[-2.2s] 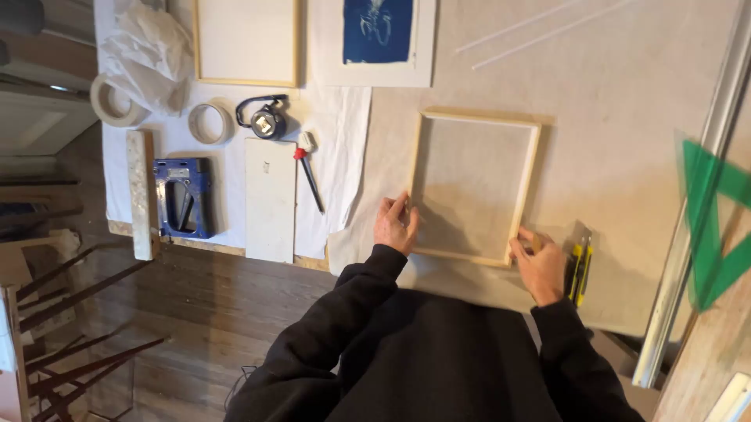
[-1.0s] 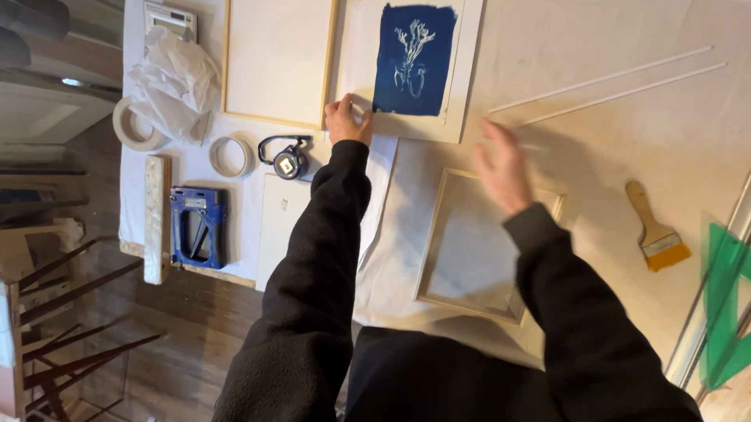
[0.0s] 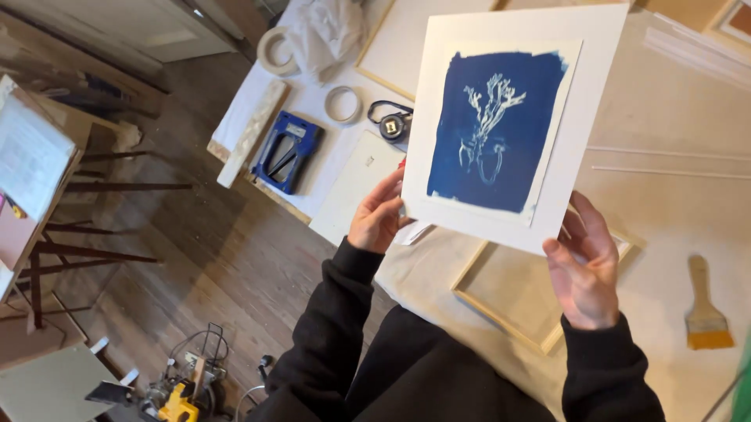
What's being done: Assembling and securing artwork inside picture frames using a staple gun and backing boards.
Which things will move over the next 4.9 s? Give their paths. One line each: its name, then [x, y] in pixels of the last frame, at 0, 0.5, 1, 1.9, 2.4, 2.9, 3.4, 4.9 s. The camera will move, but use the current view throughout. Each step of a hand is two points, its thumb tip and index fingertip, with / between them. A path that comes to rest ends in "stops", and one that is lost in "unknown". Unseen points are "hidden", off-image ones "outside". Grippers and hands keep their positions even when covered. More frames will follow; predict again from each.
blue botanical print on white board: [499, 129] [443, 163] [483, 181] [621, 253] [578, 255] [566, 250] stops
left hand: [398, 204]/[403, 169] [362, 243]/[362, 205] [396, 257]/[402, 224] [494, 323]/[499, 294] [507, 263]/[506, 234] [505, 256]/[503, 227] [500, 253]/[502, 225] [506, 252]/[500, 226]
right hand: [545, 250]/[568, 189] [507, 285]/[513, 228] [576, 247]/[552, 223] [639, 316]/[652, 296] [603, 305]/[626, 287] [594, 298]/[618, 280] [590, 296]/[613, 278] [578, 290]/[613, 276]

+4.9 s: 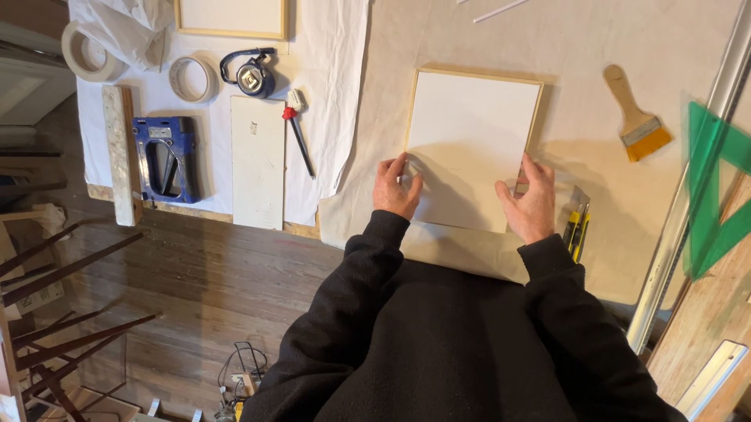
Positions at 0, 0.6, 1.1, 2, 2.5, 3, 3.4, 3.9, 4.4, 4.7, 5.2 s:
light wooden picture frame: [471, 149] [471, 149] [470, 150] [472, 142] [470, 144] [469, 145] [467, 145] [479, 151] [490, 153] stops
blue botanical print on white board: [471, 151] [468, 149] [470, 150] [471, 142] [469, 144] [468, 145] [467, 145] [478, 151] [489, 153] stops
left hand: [421, 177]/[406, 154] [403, 197]/[392, 170] [402, 211]/[394, 186] [405, 212]/[396, 177] [402, 211]/[395, 177] [400, 208]/[393, 178] [399, 209]/[394, 178] [444, 236]/[458, 197] [465, 240]/[466, 204] [465, 237]/[467, 206] [483, 242]/[498, 220]
right hand: [498, 185]/[525, 155] [513, 199]/[537, 163] [501, 219]/[525, 182] [495, 228]/[527, 175] [499, 225]/[523, 177] [496, 223]/[520, 178] [496, 223]/[521, 177] [536, 111]/[551, 81] [528, 93]/[530, 84] stops

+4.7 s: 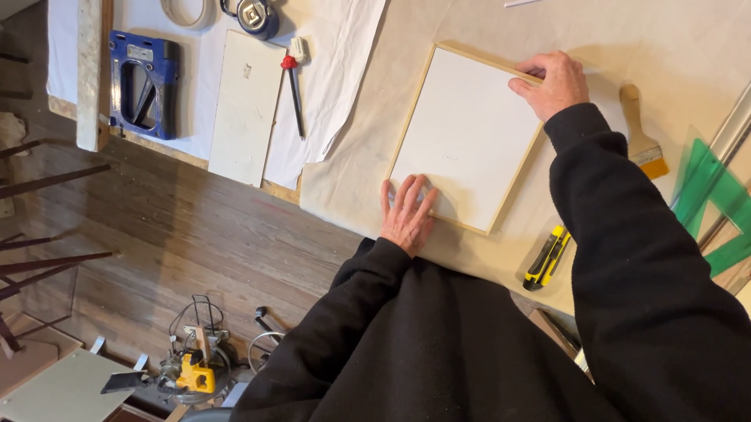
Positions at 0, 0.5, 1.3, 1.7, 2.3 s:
light wooden picture frame: [468, 138] [463, 137] [463, 139] [464, 147] [456, 161]
blue botanical print on white board: [468, 138] [463, 137] [463, 139] [464, 147] [456, 161]
left hand: [428, 219]/[435, 187] [445, 227]/[463, 207] [447, 230]/[458, 211] [433, 231]/[449, 204] [421, 228]/[428, 210]

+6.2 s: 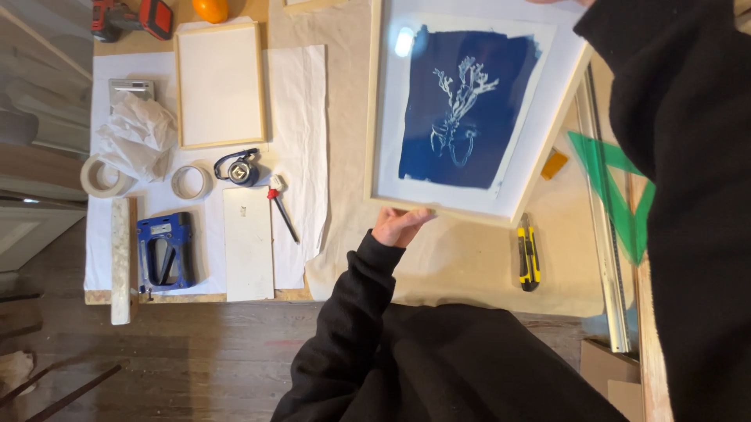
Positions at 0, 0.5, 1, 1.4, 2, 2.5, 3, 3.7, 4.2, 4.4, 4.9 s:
light wooden picture frame: [467, 108] [459, 146] [389, 129] [396, 125] [388, 126] [397, 112] [408, 105] [432, 103] [425, 103] [427, 99] [442, 107]
blue botanical print on white board: [465, 109] [456, 149] [389, 135] [395, 133] [389, 132] [396, 120] [406, 113] [431, 109] [422, 109] [420, 105] [434, 112]
wooden brush with orange bristles: [554, 162] [554, 162] [554, 162] [522, 146] [617, 24] [501, 251] [496, 304] [500, 1] [575, 97] [584, 109] [573, 130]
left hand: [421, 217]/[418, 193] [413, 263]/[400, 267] [371, 253]/[366, 215] [378, 257]/[377, 232] [380, 255]/[374, 223] [379, 244]/[384, 239] [387, 243]/[387, 233] [411, 249]/[411, 224] [402, 250]/[403, 225] [401, 247]/[397, 233] [405, 255]/[405, 244]

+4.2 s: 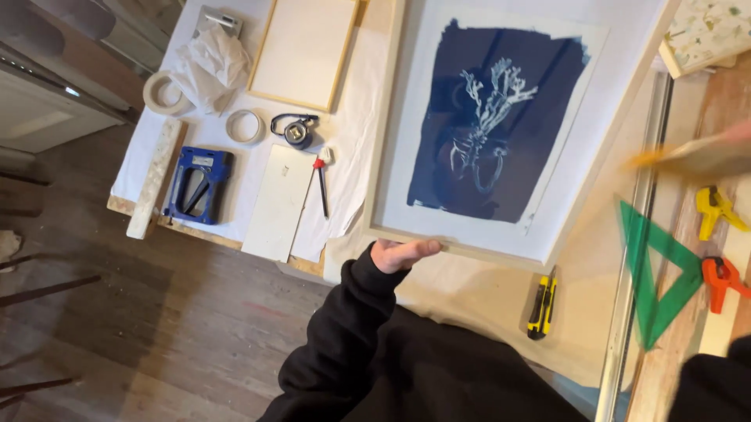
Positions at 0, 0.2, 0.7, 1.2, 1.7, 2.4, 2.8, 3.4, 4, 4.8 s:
light wooden picture frame: [502, 117] [504, 114] [516, 126] [531, 137] [532, 145] [535, 144] [529, 130] [536, 120] [571, 21] [580, 16]
blue botanical print on white board: [496, 122] [495, 117] [506, 128] [517, 141] [520, 152] [520, 148] [520, 134] [530, 122] [568, 24] [574, 23]
wooden brush with orange bristles: [654, 161] [652, 174] [652, 184] [652, 206] stops
left hand: [429, 253]/[438, 228] [428, 249]/[429, 235] [429, 258]/[433, 248] [432, 266]/[444, 234] [436, 273]/[448, 237] [436, 261]/[424, 257] [433, 251]/[442, 226] [439, 246]/[451, 212] [479, 145]/[482, 112] [488, 136]/[496, 114]

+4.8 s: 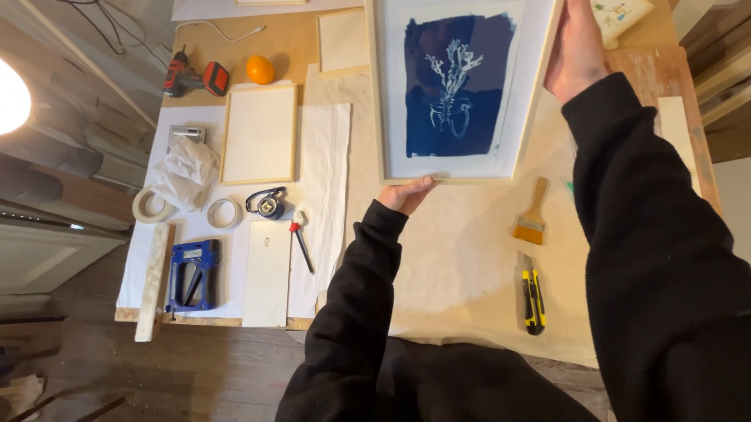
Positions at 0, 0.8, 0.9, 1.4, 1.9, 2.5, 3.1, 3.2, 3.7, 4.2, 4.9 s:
light wooden picture frame: [460, 80] [462, 88] [456, 97] [450, 183] [522, 264] [488, 238] [445, 246] [443, 249] [442, 252] [437, 256] [436, 248]
blue botanical print on white board: [458, 86] [458, 93] [453, 101] [489, 176] [527, 256] [488, 238] [445, 246] [443, 249] [442, 252] [437, 256] [436, 248]
left hand: [427, 185]/[429, 164] [425, 194]/[427, 171] [422, 200]/[421, 168] [367, 235]/[372, 208] [398, 235]/[419, 219] [407, 194]/[430, 178] [382, 215]/[406, 196] [387, 217]/[406, 198] [402, 223]/[407, 199] [402, 223]/[406, 202] [332, 229]/[323, 200]
right hand: outside outside [574, 1]/outside [580, 132]/[547, 121] [638, 251]/[623, 228] [570, 294]/[563, 286] [505, 300]/[493, 291] [499, 305]/[489, 296] [481, 312]/[475, 302] [478, 321]/[467, 312] [478, 323]/[466, 306]

